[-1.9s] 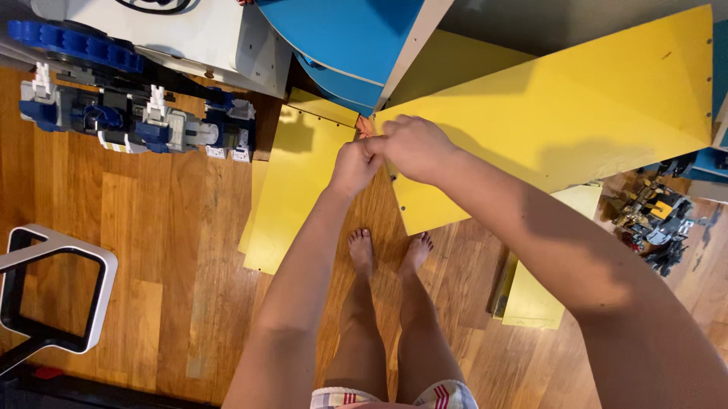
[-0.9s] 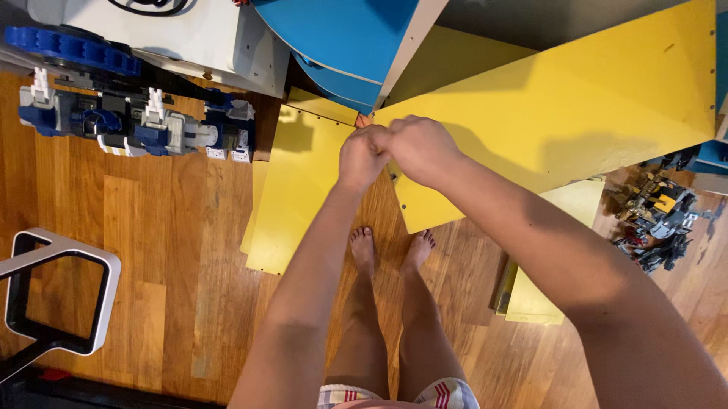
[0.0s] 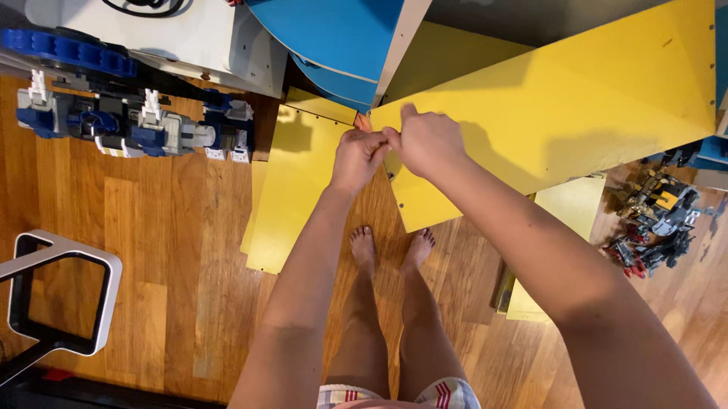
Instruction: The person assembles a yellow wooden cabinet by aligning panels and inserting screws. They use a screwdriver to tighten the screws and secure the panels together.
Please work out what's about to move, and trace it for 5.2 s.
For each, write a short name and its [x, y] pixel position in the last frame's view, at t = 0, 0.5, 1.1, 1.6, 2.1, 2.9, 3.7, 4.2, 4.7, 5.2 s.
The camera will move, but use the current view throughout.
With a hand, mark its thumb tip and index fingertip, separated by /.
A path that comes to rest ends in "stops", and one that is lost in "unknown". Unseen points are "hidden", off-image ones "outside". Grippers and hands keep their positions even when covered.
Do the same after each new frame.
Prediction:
black screwdriver: hidden hidden hidden hidden hidden hidden hidden [461, 129] [481, 130] [478, 127]
left hand: [387, 149]/[388, 140] [383, 157]/[385, 147] [383, 154]/[390, 141] [381, 154]/[391, 139] [388, 152]/[392, 140] [390, 157]/[389, 147] [381, 154]/[384, 137] [393, 141]/[392, 134] [431, 53]/[447, 32] [407, 31]/outside
right hand: [388, 135]/[409, 127] [392, 159]/[382, 154] [392, 160]/[385, 149] [399, 155]/[379, 142] [396, 156]/[386, 144] [395, 152]/[395, 142] [406, 151]/[396, 151] [466, 132]/[475, 116] [518, 138]/[508, 138] [516, 143]/[495, 145]

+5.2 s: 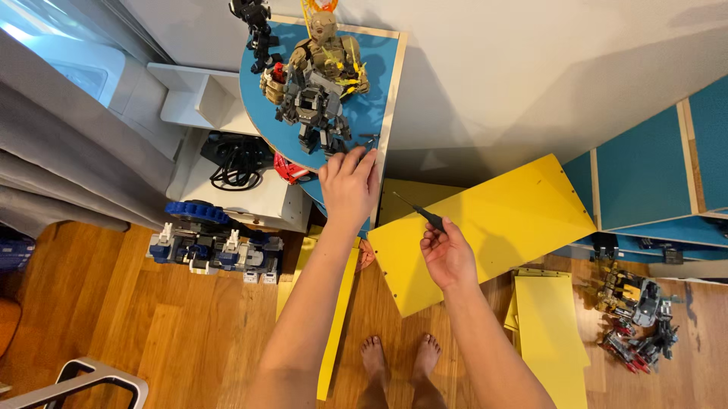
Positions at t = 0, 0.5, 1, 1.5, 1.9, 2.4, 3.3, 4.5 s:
black screwdriver: [425, 215] [435, 261] [413, 301] [402, 294] [400, 292] [408, 293] hidden [412, 301]
left hand: [374, 168]/[373, 152] [375, 242]/[365, 221] [391, 313]/[388, 300] [400, 307]/[395, 289] [402, 309]/[399, 290] [406, 307]/[406, 291] [398, 313]/[399, 291] [408, 304]/[407, 305]
right hand: [449, 222]/[438, 225] [442, 267]/[433, 262] [419, 309]/[420, 300] [407, 302]/[409, 296] [404, 302]/[410, 297] [411, 289]/[409, 281] [406, 294]/[408, 303] [404, 295]/[407, 299]

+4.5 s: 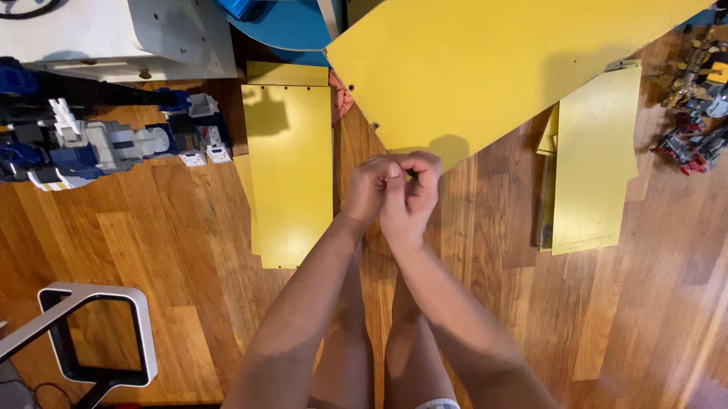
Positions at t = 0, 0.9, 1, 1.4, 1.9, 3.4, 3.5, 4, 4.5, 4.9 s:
black screwdriver: [409, 175] [455, 178] [486, 193] outside outside hidden hidden hidden hidden hidden
green-handled screwdriver: hidden hidden hidden hidden hidden outside outside [403, 195] [386, 193] [394, 194]
left hand: [404, 172]/[402, 173] [429, 187]/[439, 174] [465, 197]/[476, 184] outside unknown
right hand: [393, 170]/[401, 173] [488, 177]/[483, 167] [513, 194]/[512, 179] outside outside outside outside [417, 216]/[419, 198] [392, 211]/[397, 195] [398, 212]/[402, 194]

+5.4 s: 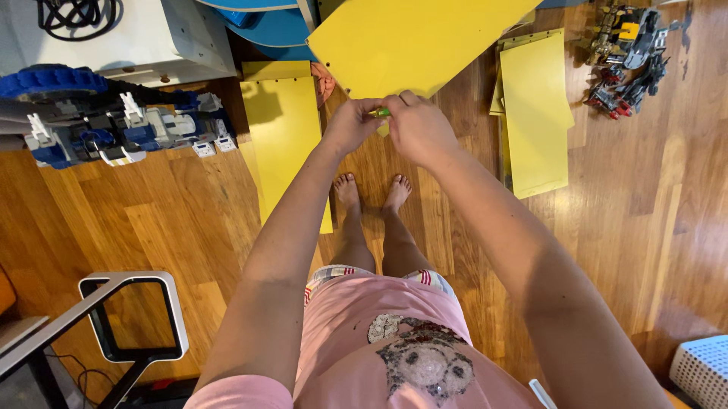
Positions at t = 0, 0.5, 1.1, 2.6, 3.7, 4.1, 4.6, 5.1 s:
right hand: [393, 122]/[388, 105] [397, 128]/[384, 105] [399, 126]/[385, 106] [362, 105]/[374, 123] [378, 89]/[381, 89] [362, 97]/[371, 104] [396, 102]/[407, 100] [384, 114]/[408, 115]

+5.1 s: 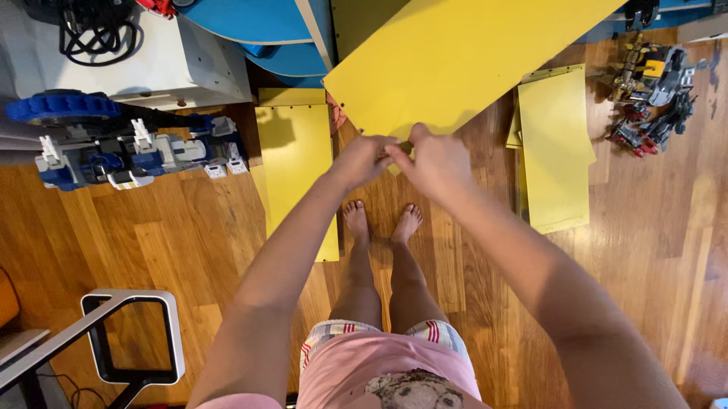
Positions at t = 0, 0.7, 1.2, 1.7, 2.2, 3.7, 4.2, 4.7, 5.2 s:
left hand: [398, 161]/[403, 148] [399, 156]/[405, 140] [395, 154]/[399, 134] [393, 157]/[396, 139] [391, 158]/[395, 143] [399, 154]/[401, 141] [396, 151]/[401, 135] [388, 158]/[396, 140] [392, 162]/[402, 146]
right hand: [395, 151]/[419, 153] [406, 157]/[412, 144] [393, 152]/[407, 143] [392, 154]/[406, 144] [396, 163]/[388, 146] [404, 155]/[399, 141] [396, 139]/[418, 131] [398, 157]/[404, 139] [402, 161]/[395, 150]

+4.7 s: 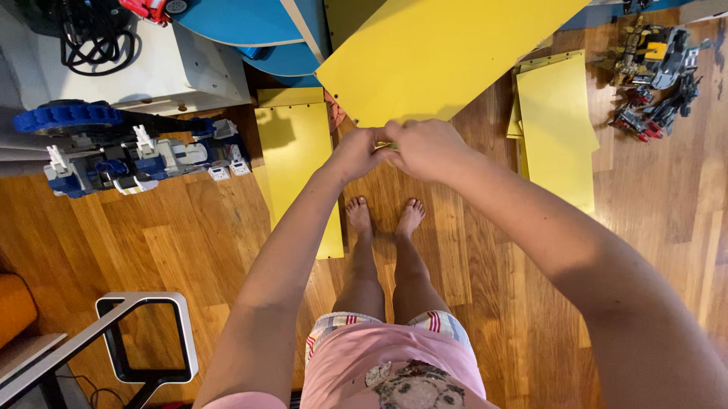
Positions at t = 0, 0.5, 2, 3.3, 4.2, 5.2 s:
left hand: [385, 154]/[393, 137] [389, 158]/[398, 142] [390, 146]/[390, 142] [394, 157]/[391, 129] [393, 150]/[388, 136] [400, 147]/[400, 131]
right hand: [394, 152]/[400, 135] [398, 156]/[391, 145] [383, 147]/[397, 136] [396, 155]/[386, 140] [390, 135]/[409, 130] [409, 144]/[407, 134]

